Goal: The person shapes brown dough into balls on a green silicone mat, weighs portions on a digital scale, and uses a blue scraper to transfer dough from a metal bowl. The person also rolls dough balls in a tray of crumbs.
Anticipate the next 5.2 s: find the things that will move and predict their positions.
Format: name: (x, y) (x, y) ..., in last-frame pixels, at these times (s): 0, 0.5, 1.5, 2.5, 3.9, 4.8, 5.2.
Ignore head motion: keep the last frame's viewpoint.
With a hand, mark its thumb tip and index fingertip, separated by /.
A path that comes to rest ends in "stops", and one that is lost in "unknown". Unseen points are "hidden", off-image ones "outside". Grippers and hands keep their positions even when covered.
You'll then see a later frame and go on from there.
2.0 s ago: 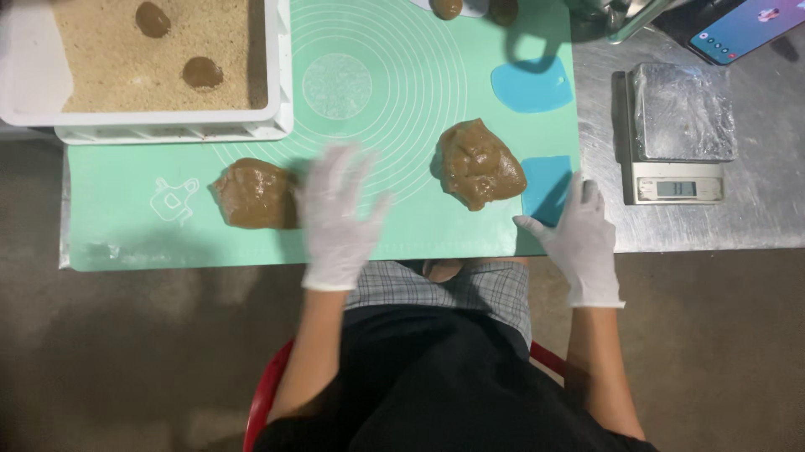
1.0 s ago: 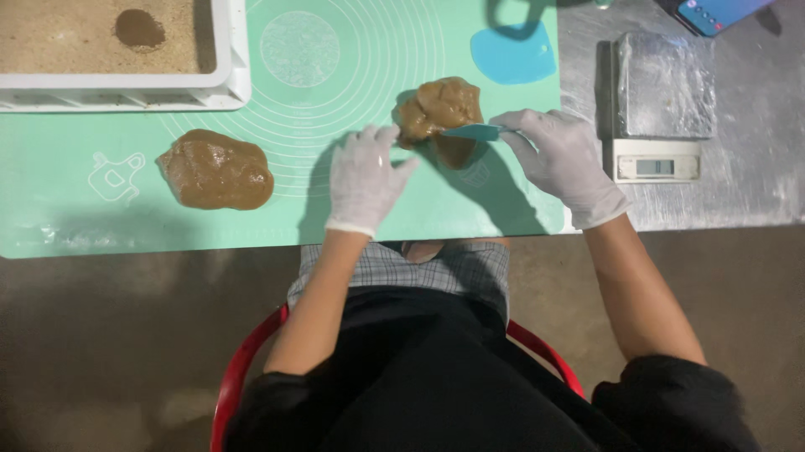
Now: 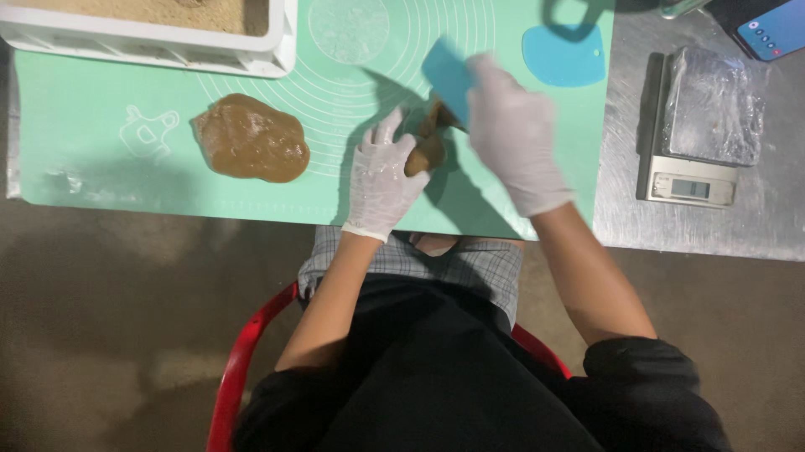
blue rectangular dough scraper: (449, 75) (450, 219) stops
small brown dough piece: (425, 153) (352, 118) (379, 128) (518, 220) (446, 149) (534, 209) (463, 157)
left hand: (424, 172)/(413, 148) (378, 131)/(351, 91) (413, 135)/(389, 98) (540, 238)/(538, 218) (458, 136)/(472, 139) (563, 232)/(561, 202) (466, 163)/(473, 149)
right hand: (476, 94)/(479, 68) (454, 158)/(459, 107) (753, 156)/(796, 113) (527, 253)/(546, 222) (736, 203)/(723, 208) (559, 234)/(561, 228) (579, 255)/(576, 253)

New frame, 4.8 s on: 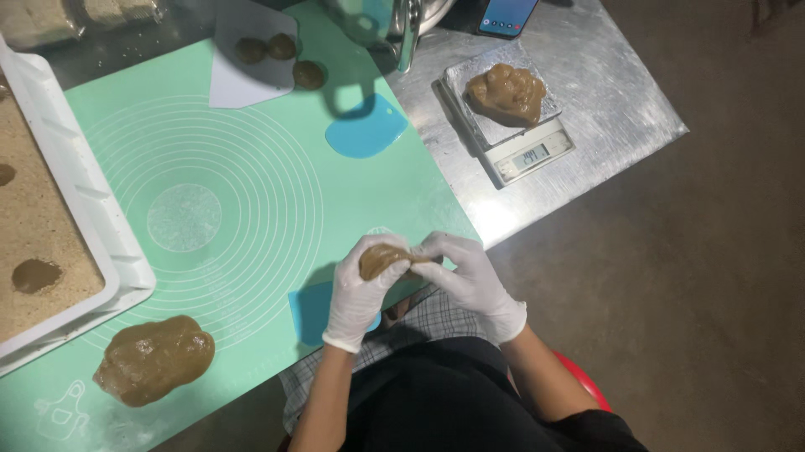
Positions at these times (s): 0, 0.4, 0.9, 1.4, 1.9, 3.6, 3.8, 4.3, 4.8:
blue rectangular dough scraper: (317, 311) (317, 311) (317, 311) (317, 311) (317, 311) (317, 311) (317, 311) (317, 311) (286, 336)
lumpy brown dough portion: (506, 94) (506, 94) (506, 94) (497, 97) (553, 53) hidden (175, 236) stops
small brown dough piece: (384, 261) (297, 261) (392, 266) (270, 238) (272, 255) hidden hidden (356, 178) (319, 183)
left hand: (412, 267)/(401, 243) (297, 267)/(306, 245) (369, 239)/(390, 224) (239, 252)/(246, 227) (229, 258)/(269, 230) (330, 185)/(320, 178) (321, 193)/(311, 179) (311, 192)/(321, 189) (309, 326)/(269, 284)
right hand: (416, 268)/(417, 261) (441, 274)/(437, 275) (411, 259)/(398, 241) (487, 122)/(526, 65) (573, 40)/(566, 28) (156, 219)/(168, 191) (134, 246)/(123, 201) (326, 171)/(321, 168) (378, 247)/(374, 225)

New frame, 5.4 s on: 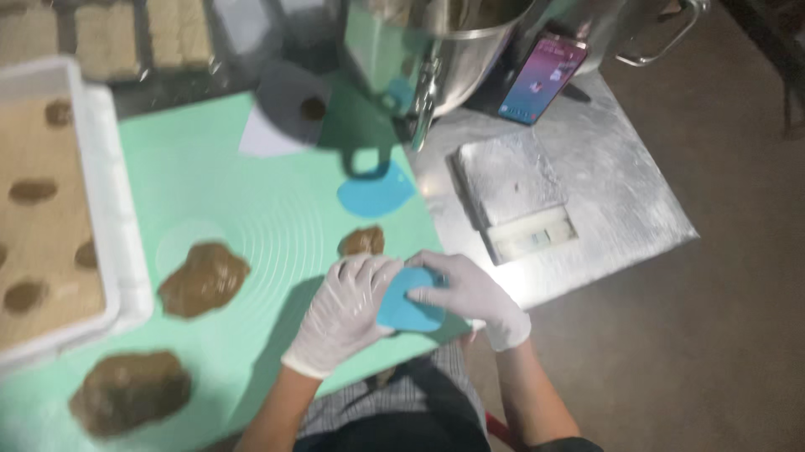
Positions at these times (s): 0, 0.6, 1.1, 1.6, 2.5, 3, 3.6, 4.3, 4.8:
blue rectangular dough scraper: (413, 301) (424, 230) (454, 217) (427, 166) (414, 147) (362, 198) (530, 91) (517, 14) (507, 60)
metal dough hook: hidden outside outside outside outside (387, 49) (427, 36) stops
left hand: (402, 317)/(394, 254) (441, 218)/(414, 146) (495, 194)/(437, 140) (465, 131)/(408, 84) (439, 117)/(383, 70) (378, 172)/(351, 148) (547, 88)/(533, 88) (541, 7)/outside outside
right hand: (410, 289)/(408, 267) outside outside outside outside (392, 19)/outside (563, 45)/(560, 32) outside (516, 54)/(510, 60)

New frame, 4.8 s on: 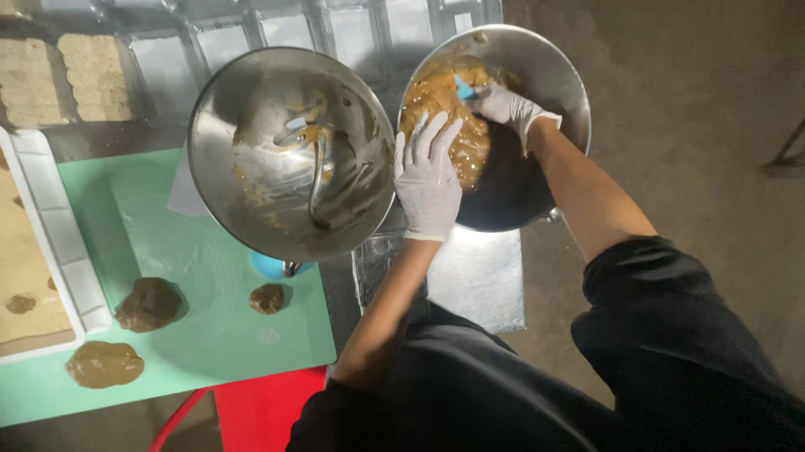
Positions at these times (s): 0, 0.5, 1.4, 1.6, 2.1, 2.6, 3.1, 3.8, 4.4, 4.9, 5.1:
blue rectangular dough scraper: (464, 88) hidden hidden hidden hidden hidden (72, 373) outside stops
large smooth brown dough portion: hidden (472, 171) (582, 86) (596, 117) (662, 273) (167, 330) (178, 317) (204, 326) (182, 410) (192, 396) (286, 354)
left hand: (445, 154)/(454, 119) (450, 153)/(445, 118) (450, 146)/(406, 110) (445, 135)/(407, 101) (414, 158)/(451, 99) (156, 363)/(184, 320) (190, 329)/(180, 296) (238, 336)/(217, 296) (223, 362)/(192, 345) (219, 341)/(213, 306) (303, 300)/(317, 269)
right hand: (463, 104)/(462, 99) (451, 149)/(435, 140) (605, 81)/(569, 29) unknown

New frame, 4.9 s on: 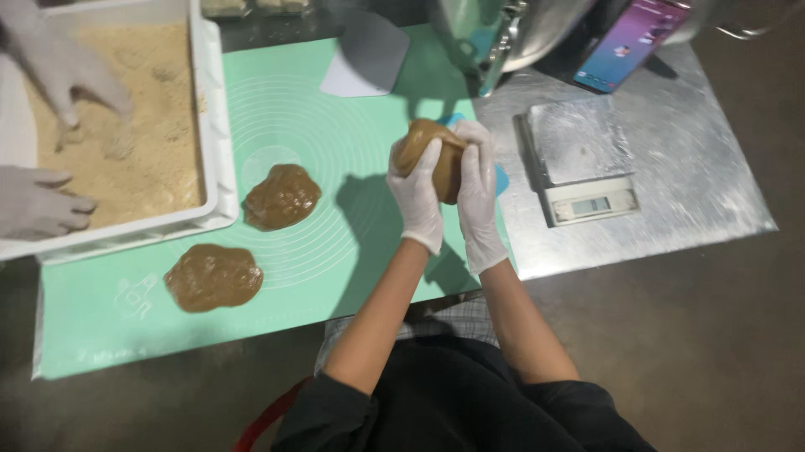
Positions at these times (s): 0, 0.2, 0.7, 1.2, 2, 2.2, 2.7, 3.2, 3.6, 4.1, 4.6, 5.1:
blue rectangular dough scraper: (499, 180) (499, 180) (499, 180) (465, 177) (603, 245) (686, 160) (608, 110) (623, 97) (582, 129) (489, 235) stops
large smooth brown dough portion: (434, 157) (531, 126) (570, 132) (598, 141) stops
small brown dough piece: hidden hidden hidden hidden hidden hidden hidden (540, 136) (556, 160) (436, 202) (436, 218) (449, 219)
left hand: (438, 145)/(422, 130) (520, 111)/(519, 104) (532, 119)/(521, 113) (426, 169)/(409, 135) (509, 166)/(505, 146) (568, 168)/(565, 104) (562, 143)/(561, 118) (558, 151)/(545, 126) (558, 174)/(555, 153) (438, 195)/(439, 180) (450, 218)/(451, 212) (432, 210)/(439, 208)
right hand: (464, 148)/(461, 134) (531, 142)/(551, 122) (594, 120)/(610, 115) (441, 202)/(473, 162) (546, 248)/(548, 208) (636, 179)/(658, 149) (602, 126)/(611, 90) (621, 110)/(642, 79) (586, 139)/(607, 107) (449, 224)/(462, 172) (450, 219)/(451, 209) (500, 227)/(498, 228)

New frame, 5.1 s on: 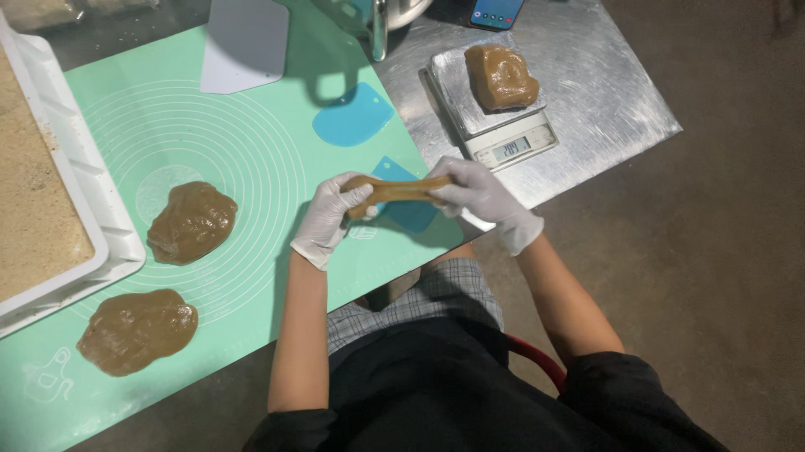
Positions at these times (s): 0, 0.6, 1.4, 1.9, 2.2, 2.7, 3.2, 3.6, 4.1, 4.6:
small brown dough piece: (384, 191) (348, 187) (362, 184) (371, 182) (389, 172) hidden hidden hidden hidden hidden
left hand: (364, 185)/(372, 182) (343, 167)/(347, 150) (379, 191)/(376, 165) (354, 168)/(371, 166) (399, 170)/(398, 153) (489, 101)/(495, 69) (540, 90)/(536, 93) (554, 47)/(552, 49) (488, 28)/(523, 25) (543, 69)/(558, 56)
right hand: (436, 187)/(434, 189) (497, 122)/(497, 82) (382, 198)/(373, 181) (407, 205)/(393, 174) (409, 202)/(404, 181) (544, 108)/(550, 79) (559, 104)/(555, 104) (634, 82)/(622, 95) (506, 75)/(508, 34) (553, 37)/(554, 40)

